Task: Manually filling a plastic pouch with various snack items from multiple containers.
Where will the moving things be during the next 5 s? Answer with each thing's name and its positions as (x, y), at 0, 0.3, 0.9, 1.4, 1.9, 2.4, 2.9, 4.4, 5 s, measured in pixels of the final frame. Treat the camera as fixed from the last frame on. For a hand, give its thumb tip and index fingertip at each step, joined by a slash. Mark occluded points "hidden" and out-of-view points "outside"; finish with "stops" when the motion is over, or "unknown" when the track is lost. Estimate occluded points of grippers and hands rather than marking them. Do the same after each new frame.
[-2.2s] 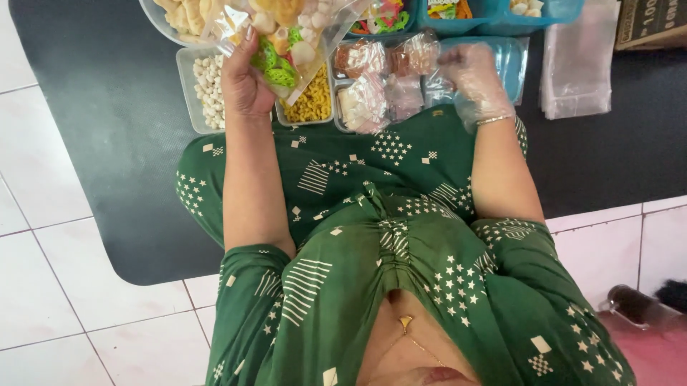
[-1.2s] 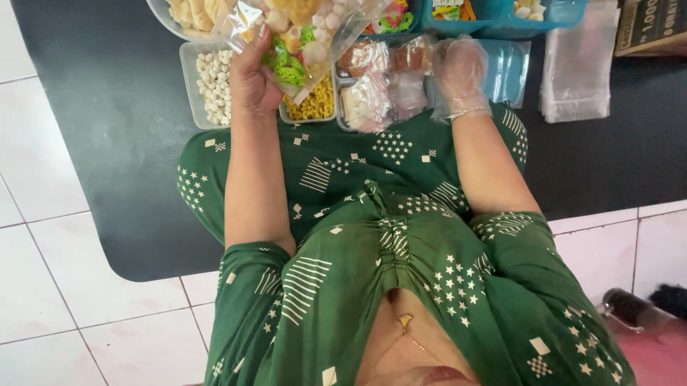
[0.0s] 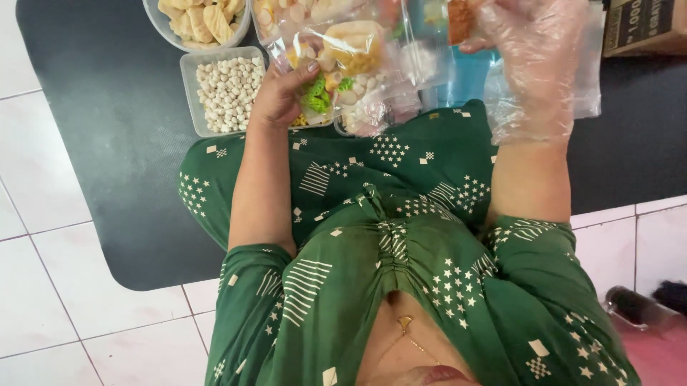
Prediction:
clear pouch filled with mixed snacks: (349, 64) (351, 65) (355, 68) (354, 68) (364, 74) (366, 71) (364, 71) (350, 64) (266, 39)
small red seasoning sachet: (462, 21) (439, 39) (400, 72) (416, 75) (392, 87) (400, 85) (373, 82) (362, 70) (263, 27)
left hand: (316, 72)/(315, 45) (319, 73)/(319, 49) (323, 76)/(324, 50) (323, 73)/(324, 51) (322, 78)/(326, 59) (324, 78)/(326, 58) (323, 79)/(328, 65) (315, 68)/(319, 43) (217, 43)/(222, 24)
right hand: (476, 8)/outside (454, 30)/(471, 15) (437, 58)/(415, 37) (454, 51)/(442, 45) (434, 77)/(407, 55) (441, 62)/(429, 57) (421, 69)/(398, 50) (430, 53)/(414, 26) (400, 21)/(391, 19)

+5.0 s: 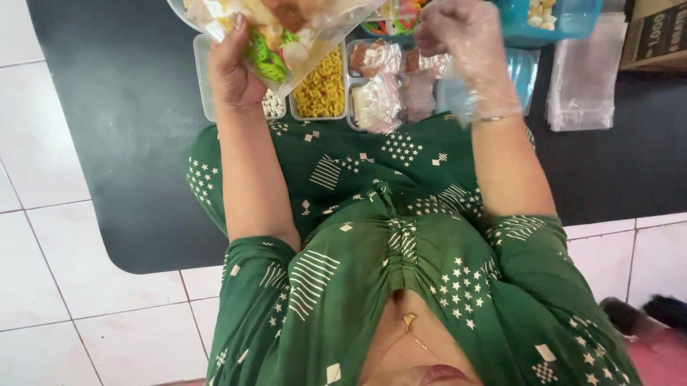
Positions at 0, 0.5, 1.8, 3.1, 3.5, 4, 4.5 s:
clear pouch filled with mixed snacks: (290, 27) (297, 20) (316, 31) (327, 36) (345, 48) (365, 60) (367, 61)
small red seasoning sachet: (288, 14) (306, 5) (330, 14) (339, 27) (357, 58) (370, 71) (373, 74)
small cream seasoning sachet: hidden hidden hidden (467, 50) (474, 22) (457, 39) (441, 42)
left hand: (240, 26)/(246, 7) (251, 21)/(250, 1) (270, 24)/(269, 5) (287, 33)/(288, 16) (314, 58)/(315, 30) (328, 66)/(332, 44) (331, 65)/(332, 44)
right hand: (429, 18)/(420, 15) (370, 58)/(377, 39) (416, 39)/(413, 33) (473, 58)/(490, 37) (480, 32)/(501, 7) (472, 41)/(475, 28) (486, 19)/(478, 11)

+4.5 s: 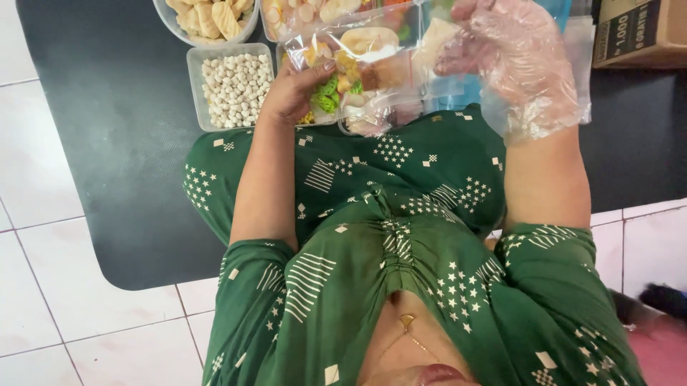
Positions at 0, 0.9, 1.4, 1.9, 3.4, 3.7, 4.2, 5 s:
clear pouch filled with mixed snacks: (365, 64) (370, 63) (372, 63) (370, 62) (397, 115) (398, 123) (414, 131) (420, 119)
small cream seasoning sachet: (438, 43) (404, 58) (402, 62) (387, 56) (412, 108) (404, 124) (421, 132) (422, 123)
left hand: (329, 70)/(330, 49) (337, 72)/(336, 50) (336, 71)/(335, 48) (334, 71)/(335, 48) (311, 131)/(365, 102) (384, 152)/(398, 113) (403, 141)/(411, 117) (412, 117)/(417, 93)
right hand: (481, 18)/(473, 10) (441, 61)/(439, 55) (441, 65)/(412, 37) (427, 50)/(421, 29) (449, 81)/(451, 80) (437, 118)/(427, 98) (448, 127)/(439, 109) (505, 92)/(525, 65)

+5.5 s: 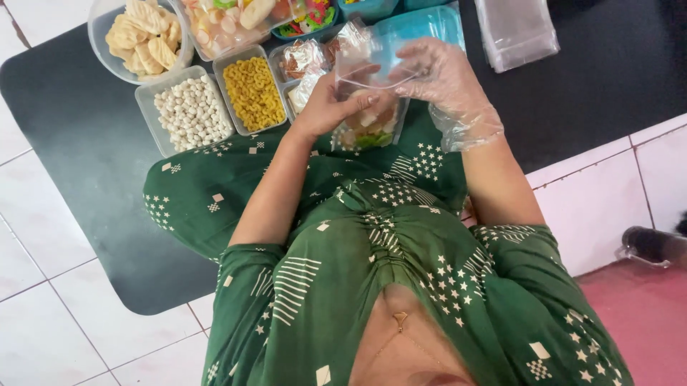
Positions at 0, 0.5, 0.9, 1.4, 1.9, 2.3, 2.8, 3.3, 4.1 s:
clear pouch filled with mixed snacks: (370, 102) (370, 98) (370, 99) (372, 111) (373, 117) (375, 119) (373, 117) (367, 114) (369, 111)
left hand: (371, 101)/(374, 69) (366, 80)/(371, 72) (364, 75)/(368, 75) (374, 92)/(371, 94) (373, 100)/(371, 100) (375, 103)/(375, 105) (369, 102)/(364, 107) (360, 102)/(363, 104) (350, 93)/(360, 93)
right hand: (401, 96)/(403, 56) (402, 77)/(404, 69) (400, 78)/(403, 74) (404, 90)/(405, 81) (396, 92)/(403, 93) (393, 100)/(394, 94) (407, 101)/(409, 101) (418, 108)/(414, 108) (418, 96)/(413, 95)

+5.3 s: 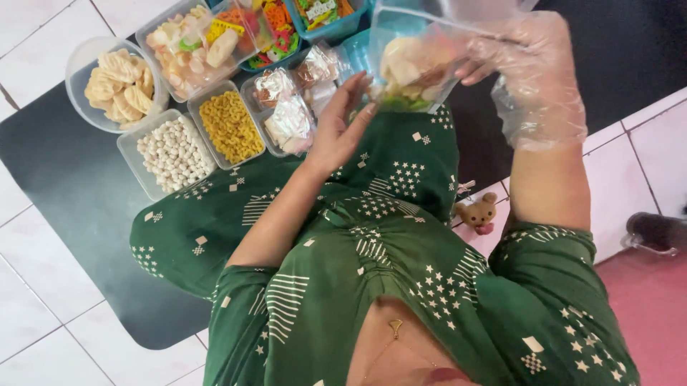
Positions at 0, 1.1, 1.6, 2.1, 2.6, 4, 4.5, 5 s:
empty clear zip pouch: hidden outside outside outside outside outside (359, 77) (345, 81)
left hand: (371, 110)/(363, 74) (384, 131)/(374, 100) (381, 135)/(372, 105) (379, 132)/(367, 102) (364, 136)/(360, 116) (288, 112)/(286, 104) (294, 106)/(288, 85) (273, 104)/(221, 89)

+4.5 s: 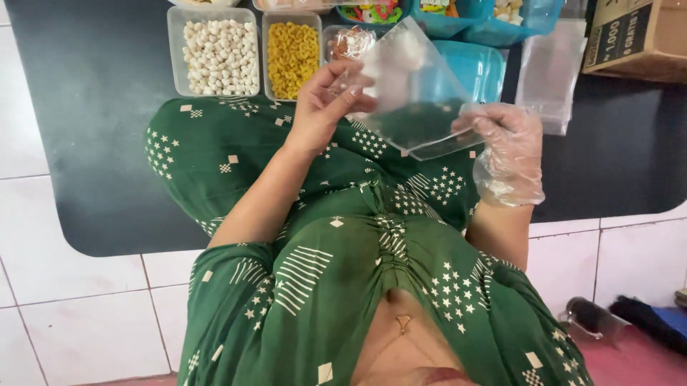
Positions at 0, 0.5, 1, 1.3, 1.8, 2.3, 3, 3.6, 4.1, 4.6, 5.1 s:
empty clear zip pouch: (421, 91) (403, 86) (411, 86) (414, 85) (418, 95) (413, 95) (393, 76) (384, 83) (366, 81) (349, 105) (347, 97)
left hand: (356, 93)/(356, 67) (335, 79)/(293, 38) (422, 147)/(415, 98) (422, 152)/(422, 106) (417, 150)/(421, 113) (420, 155)/(426, 125) (412, 135)/(414, 123) (396, 115)/(386, 121) (404, 129)/(400, 129) (405, 150)/(422, 92) (411, 122)/(417, 87)
right hand: (477, 124)/(471, 116) (474, 115)/(468, 107) (415, 130)/(419, 102) (416, 137)/(429, 100) (423, 141)/(428, 96) (426, 147)/(435, 101) (415, 133)/(414, 111) (432, 94)/(432, 96) (423, 103)/(425, 85) (418, 127)/(415, 108) (406, 139)/(410, 100)

